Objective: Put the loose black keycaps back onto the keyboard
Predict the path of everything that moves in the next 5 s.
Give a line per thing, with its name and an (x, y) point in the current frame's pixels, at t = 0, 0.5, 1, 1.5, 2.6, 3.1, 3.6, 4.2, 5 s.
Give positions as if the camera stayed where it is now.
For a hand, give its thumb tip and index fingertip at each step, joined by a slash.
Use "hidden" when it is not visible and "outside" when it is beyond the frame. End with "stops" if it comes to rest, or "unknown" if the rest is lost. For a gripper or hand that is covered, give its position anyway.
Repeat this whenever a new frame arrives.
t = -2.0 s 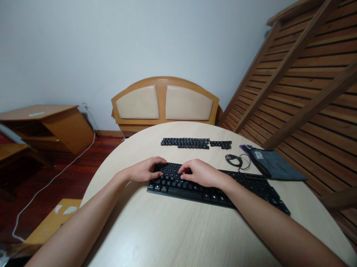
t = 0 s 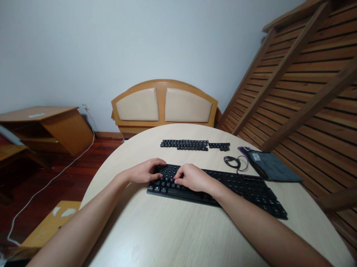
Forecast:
black keycap: (178, 148) (178, 148) (177, 148) (182, 156) (181, 180) (180, 180) stops
left hand: (162, 176)/(168, 166) (174, 184)/(177, 166) (176, 188)/(178, 165) (174, 178)/(178, 166) (169, 175)/(176, 167) (174, 182)/(179, 172) (168, 177)/(176, 174) (167, 176)/(174, 176) (172, 182)/(177, 177)
right hand: (176, 182)/(173, 183) (184, 156)/(183, 152) (178, 147)/(177, 147) (184, 158)/(182, 156) (183, 181)/(181, 178) (182, 183)/(179, 182) (183, 180)/(181, 180) (184, 182)/(182, 184) (185, 184)/(182, 185)

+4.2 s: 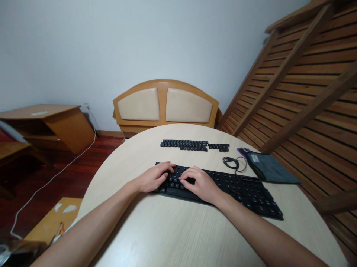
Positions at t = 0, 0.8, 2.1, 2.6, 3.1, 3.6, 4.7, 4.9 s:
black keycap: (181, 148) (181, 148) (181, 148) (181, 148) (181, 148) (181, 148) (186, 179) (185, 180)
left hand: (166, 175)/(173, 175) (171, 181)/(176, 177) (173, 184)/(180, 181) (174, 187)/(181, 181) (176, 189)/(182, 180) (177, 189)/(183, 180) (181, 184)/(179, 181) (179, 183)/(180, 181)
right hand: (182, 181)/(181, 183) (183, 183)/(180, 184) (184, 185)/(180, 185) (185, 181)/(181, 183) (186, 152)/(185, 148) (182, 150)/(181, 148) (189, 182)/(185, 178) (188, 183)/(184, 179)

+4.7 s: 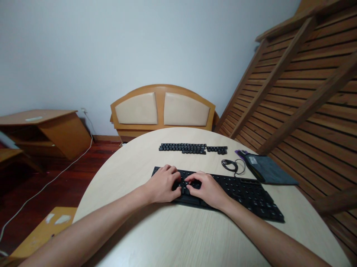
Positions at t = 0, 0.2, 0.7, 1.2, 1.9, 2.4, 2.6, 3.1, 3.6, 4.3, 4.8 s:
left hand: (180, 189)/(178, 185) (178, 188)/(180, 185) (178, 190)/(182, 186) (179, 192)/(183, 187) (178, 191)/(181, 188) (179, 191)/(182, 188) (179, 192)/(182, 188) (178, 191)/(182, 188) (178, 191)/(181, 188) (182, 199)/(188, 188) (184, 203)/(186, 189)

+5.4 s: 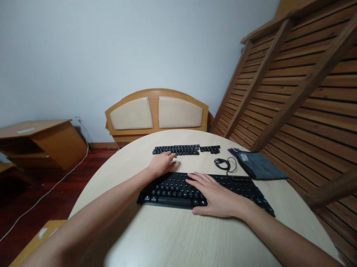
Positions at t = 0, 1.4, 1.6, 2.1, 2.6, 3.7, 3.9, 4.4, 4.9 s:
black keycap: (177, 154) (179, 182) (180, 184) (180, 188) (180, 189) hidden hidden hidden hidden
left hand: (175, 163)/(176, 159) (178, 184)/(180, 183) (179, 187)/(180, 185) (178, 191)/(179, 189) (178, 190)/(180, 192) (179, 205)/(179, 197) (178, 209)/(178, 195) stops
right hand: (194, 214)/(186, 181) (190, 212)/(185, 180) (187, 212)/(183, 182) (186, 211)/(182, 186) (187, 211)/(182, 187) (187, 212)/(182, 188) (186, 194)/(184, 186) (182, 159)/(182, 154) (182, 160)/(182, 160)

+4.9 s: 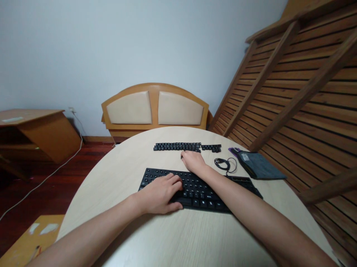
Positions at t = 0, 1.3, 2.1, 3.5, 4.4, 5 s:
black keycap: (182, 157) (186, 188) (186, 187) (187, 189) hidden hidden
black keycap: (186, 151) (186, 151) (186, 151) (186, 151) (186, 151) (190, 161)
right hand: (184, 158)/(183, 157) (188, 189)/(187, 188) (189, 188)/(188, 190) (190, 187)/(189, 189) (188, 157)/(187, 150) (191, 163)/(189, 161)

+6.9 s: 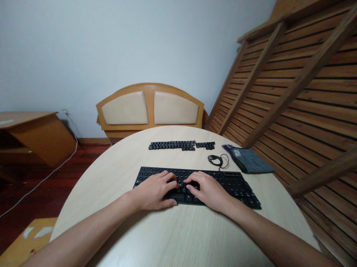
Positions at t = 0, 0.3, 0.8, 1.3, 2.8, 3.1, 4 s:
black keycap: (183, 149) (183, 149) (183, 149) (183, 149) (183, 149) (183, 149) (187, 168)
left hand: (175, 204)/(178, 189) (177, 203)/(182, 185) (178, 203)/(187, 186) (176, 210)/(186, 185) (174, 207)/(183, 183) (171, 203)/(180, 181) (170, 203)/(181, 180)
right hand: (188, 186)/(185, 184) (188, 186)/(186, 187) (188, 182)/(187, 183) (188, 182)/(187, 184) (189, 164)/(186, 162) (187, 154)/(185, 148) (187, 170)/(185, 169)

